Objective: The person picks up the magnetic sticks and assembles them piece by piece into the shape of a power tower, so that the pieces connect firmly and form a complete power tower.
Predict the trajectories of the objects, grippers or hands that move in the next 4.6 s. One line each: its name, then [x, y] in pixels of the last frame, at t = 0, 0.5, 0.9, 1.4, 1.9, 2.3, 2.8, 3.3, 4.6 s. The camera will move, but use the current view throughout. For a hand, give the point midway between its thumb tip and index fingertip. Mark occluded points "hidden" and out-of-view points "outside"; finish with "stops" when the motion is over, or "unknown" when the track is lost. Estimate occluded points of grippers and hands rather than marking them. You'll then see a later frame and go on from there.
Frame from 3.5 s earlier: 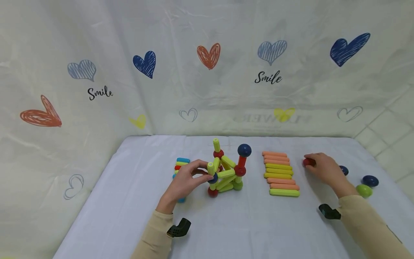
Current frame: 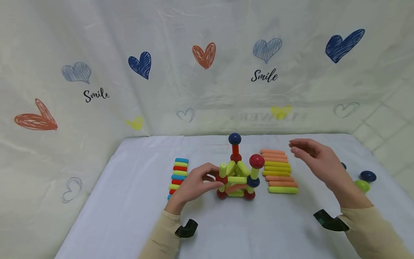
magnetic stick-and-ball tower: [237, 178] [241, 180] [245, 175] [247, 171] [247, 172] [246, 173] [246, 173] [245, 174] [248, 172]
red magnetic ball: [257, 161] [260, 159] [264, 150] [266, 145] stops
lime green magnetic ball: [363, 186] [333, 180] [313, 176] [291, 171] [258, 165] [244, 159] stops
left hand: [229, 180] [235, 188] [242, 182] [246, 177] stops

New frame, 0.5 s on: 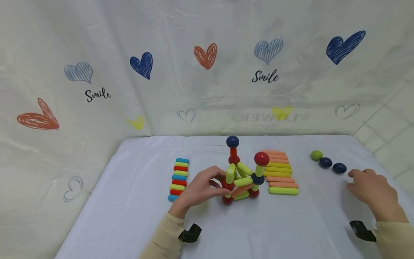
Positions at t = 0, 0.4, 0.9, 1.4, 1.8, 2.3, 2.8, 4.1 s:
magnetic stick-and-ball tower: [241, 180] [245, 175] [248, 171] [248, 172] [246, 173] [246, 174] [246, 174] [249, 172]
red magnetic ball: [261, 159] [265, 151] [267, 145] stops
lime green magnetic ball: [333, 181] [313, 177] [292, 172] [258, 165] [245, 159] stops
left hand: [235, 188] [243, 182] [247, 177] stops

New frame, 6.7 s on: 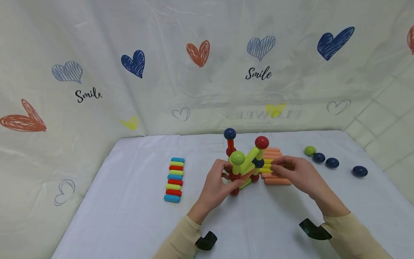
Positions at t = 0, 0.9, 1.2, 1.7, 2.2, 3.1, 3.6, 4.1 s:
magnetic stick-and-ball tower: [245, 170] [225, 168] stops
dark blue magnetic ball: [230, 134] [232, 131] [234, 131] [235, 131] [238, 133] [245, 137] stops
red magnetic ball: [261, 142] [239, 156] [239, 156] [239, 156] [238, 159] stops
lime green magnetic ball: [237, 158] [209, 145] [210, 144] stops
long lime green magnetic stick: [249, 159] [223, 159] stops
long salmon magnetic stick: [278, 182] [275, 187] [266, 180] [245, 158] [239, 151] stops
left hand: [244, 174] [214, 160] [214, 159] [215, 159] [216, 158] [216, 158] [217, 158] [214, 161]
right hand: [276, 166] [281, 190] [269, 181] [249, 155] [245, 153] [244, 157] [261, 157] [281, 165]

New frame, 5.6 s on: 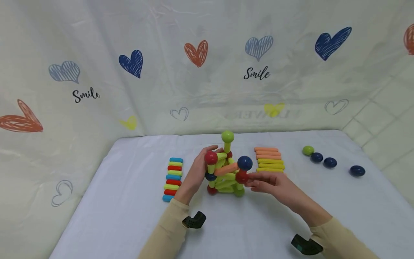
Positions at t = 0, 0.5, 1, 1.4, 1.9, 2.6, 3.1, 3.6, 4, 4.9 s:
lime green magnetic ball: [228, 137] [230, 138] [231, 138] [235, 138] [239, 137] [239, 137] [239, 137] [239, 137] [239, 137] [232, 132]
long salmon magnetic stick: hidden [270, 176] [271, 181] [255, 166] [240, 155] [239, 154] [239, 154] [239, 154] [239, 153] [235, 147]
left hand: [221, 149] [211, 159] [214, 172] [216, 169] stops
right hand: [256, 180] [276, 178] [276, 183] [259, 168] [245, 156] [244, 157] [244, 157] [249, 162] [256, 172] [246, 192]

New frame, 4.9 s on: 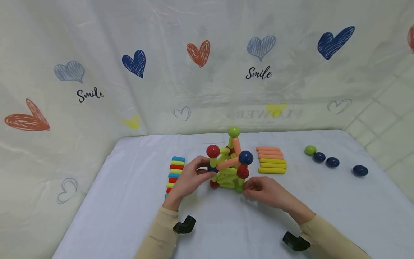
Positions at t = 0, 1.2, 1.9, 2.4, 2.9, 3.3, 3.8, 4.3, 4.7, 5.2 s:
dark blue magnetic ball: [246, 158] [243, 145] stops
lime green magnetic ball: [234, 132] [225, 125] stops
long salmon magnetic stick: [237, 147] [231, 140] stops
short blue magnetic stick: hidden [171, 197] [181, 203] [219, 192] [237, 137] [229, 140] [229, 143] stops
left hand: [220, 169] [186, 158] [188, 159] [216, 166] [220, 164] stops
right hand: [248, 192] [179, 201] [189, 206] [226, 195] [245, 141] [238, 142] [237, 145] stops

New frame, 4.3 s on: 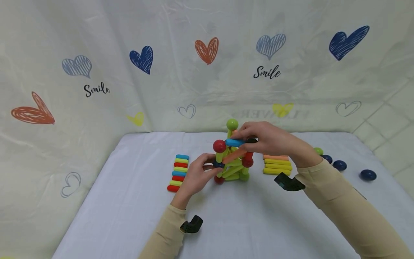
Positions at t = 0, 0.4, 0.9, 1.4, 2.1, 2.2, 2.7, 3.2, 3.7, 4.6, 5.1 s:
magnetic stick-and-ball tower: [233, 159] [233, 159] [233, 160] [233, 160] [230, 165] [229, 171] [215, 193] [209, 194] [205, 190] stops
dark blue magnetic ball: [251, 143] [251, 143] [251, 143] [251, 143] [250, 152] [249, 159] [234, 185] [224, 191] [214, 190] stops
red magnetic ball: [219, 146] [219, 146] [219, 146] [219, 146] [215, 153] [212, 158] [194, 181] [187, 178] [184, 169] stops
lime green magnetic ball: [232, 124] [232, 124] [232, 124] [232, 124] [230, 129] [230, 134] [218, 153] stops
long salmon magnetic stick: [234, 155] [234, 155] [234, 155] [234, 155] [232, 163] [230, 168] [213, 193] [205, 193] [198, 188] stops
long salmon magnetic stick: [240, 139] [240, 139] [240, 139] [240, 139] [236, 142] [235, 147] [224, 170] [219, 173] stops
short blue magnetic stick: [235, 143] [234, 144] [235, 145] [235, 145] [232, 152] [230, 158] [214, 184] [205, 184] [198, 179] stops
short blue magnetic stick: [182, 157] [182, 157] [182, 157] [182, 157] [182, 157] [182, 157] [182, 157] [182, 157] [182, 157] [188, 155] [205, 155]
left hand: [226, 163] [226, 163] [226, 163] [226, 163] [223, 171] [221, 175] [204, 193] [198, 193] [193, 184] stops
right hand: [241, 145] [242, 146] [242, 145] [255, 144] [254, 183] [253, 187] [238, 206] [231, 183] [202, 157] [194, 161] [211, 155]

